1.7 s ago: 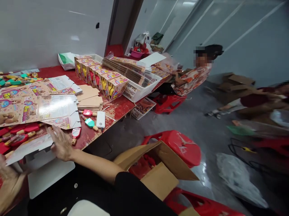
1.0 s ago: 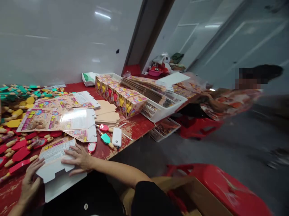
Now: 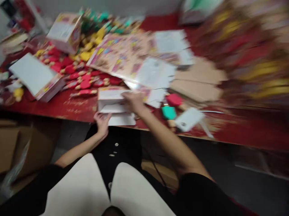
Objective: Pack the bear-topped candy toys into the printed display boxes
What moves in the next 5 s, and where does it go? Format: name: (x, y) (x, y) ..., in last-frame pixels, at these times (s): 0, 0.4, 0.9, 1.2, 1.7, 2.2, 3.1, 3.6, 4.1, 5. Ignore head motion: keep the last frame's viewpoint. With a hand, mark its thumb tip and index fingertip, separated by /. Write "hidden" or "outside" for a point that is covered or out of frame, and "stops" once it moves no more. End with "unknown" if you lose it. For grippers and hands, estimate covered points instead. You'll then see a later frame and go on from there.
printed display box: (115, 107) (111, 97) (115, 102) (119, 99) (122, 84) (96, 92) (92, 73) (91, 69) (86, 65) (105, 88)
stack of flat printed box blanks: (133, 63) (133, 63) (133, 63) (133, 63) (133, 63) (133, 63) (147, 44) (159, 40) (146, 38) (146, 38)
left hand: (108, 114)/(98, 112) (116, 101)/(111, 98) (120, 101)/(113, 98) (119, 94)/(117, 95) (121, 90)/(114, 84) unknown
right hand: (121, 102)/(120, 99) (126, 99)/(132, 95) (123, 95)/(121, 92) (127, 96)/(129, 82) (135, 96)/(133, 81) (114, 79)/(137, 52) (158, 58)/(162, 54) (160, 75)/(163, 72) unknown

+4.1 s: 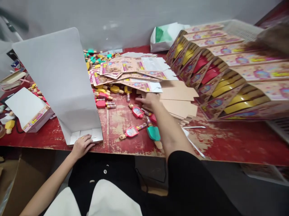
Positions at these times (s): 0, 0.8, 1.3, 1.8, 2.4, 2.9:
printed display box: (70, 99) (79, 127) (79, 127) (79, 127) (79, 127) (95, 126)
tan cardboard insert: hidden (133, 128) (143, 105) (121, 116) (113, 137) (137, 113)
left hand: (93, 143)/(93, 141) (131, 128)/(127, 132) (129, 122)/(122, 114) (115, 138)/(117, 124) (107, 148)/(114, 140) (101, 152)/(106, 144)

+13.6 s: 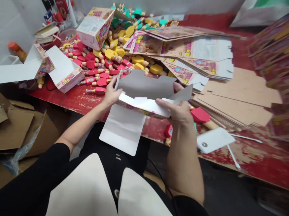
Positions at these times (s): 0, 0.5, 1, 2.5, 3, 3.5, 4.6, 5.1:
printed display box: (140, 103) (138, 100) (133, 105) (137, 112) (143, 102) (154, 70) (130, 72) (130, 78)
left hand: (123, 90)/(123, 73) (119, 80)/(126, 73) (122, 84)/(125, 85) (130, 102)/(131, 105) (141, 89)/(143, 89) (133, 128)/(133, 122) (127, 121)/(129, 116) (135, 118)/(136, 111)

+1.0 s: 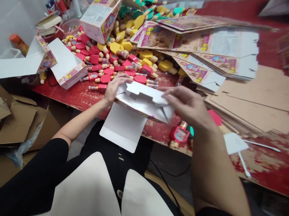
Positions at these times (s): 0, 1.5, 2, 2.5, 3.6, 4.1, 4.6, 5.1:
printed display box: (138, 105) (141, 113) (150, 104) (162, 67) (135, 69) (135, 76) (136, 79) (136, 79)
tan cardboard insert: hidden hidden hidden hidden hidden (225, 80) (195, 107) (149, 94)
left hand: (127, 83)/(130, 83) (134, 102)/(136, 105) (148, 89)/(151, 89) (136, 129)/(136, 122) (130, 121)/(132, 116) (139, 119)/(140, 112) (159, 102)/(146, 89) (150, 83)/(127, 71)

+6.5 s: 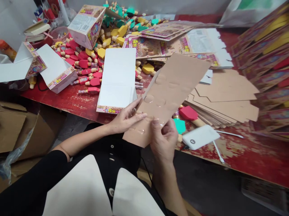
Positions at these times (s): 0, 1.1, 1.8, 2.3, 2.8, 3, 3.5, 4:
printed display box: (117, 83) (117, 83) (117, 83) (117, 83) (117, 83) (117, 83) (127, 98) (135, 101)
tan cardboard insert: (165, 99) (145, 120) (150, 99) (142, 80) (126, 99) (130, 113) (127, 127) (127, 128)
left hand: (148, 116)/(149, 96) (140, 120)/(146, 113) (113, 90)/(97, 72) (122, 78)/(102, 43) (108, 96)/(106, 85) (108, 111)/(107, 102) (110, 125)/(107, 117) (111, 118)/(109, 106)
right hand: (153, 120)/(156, 111) (159, 97)/(166, 86) (173, 100)/(222, 64) (162, 97)/(186, 72) (140, 108)/(151, 96) (143, 121)/(152, 115) (144, 134)/(148, 130) (141, 133)/(152, 133)

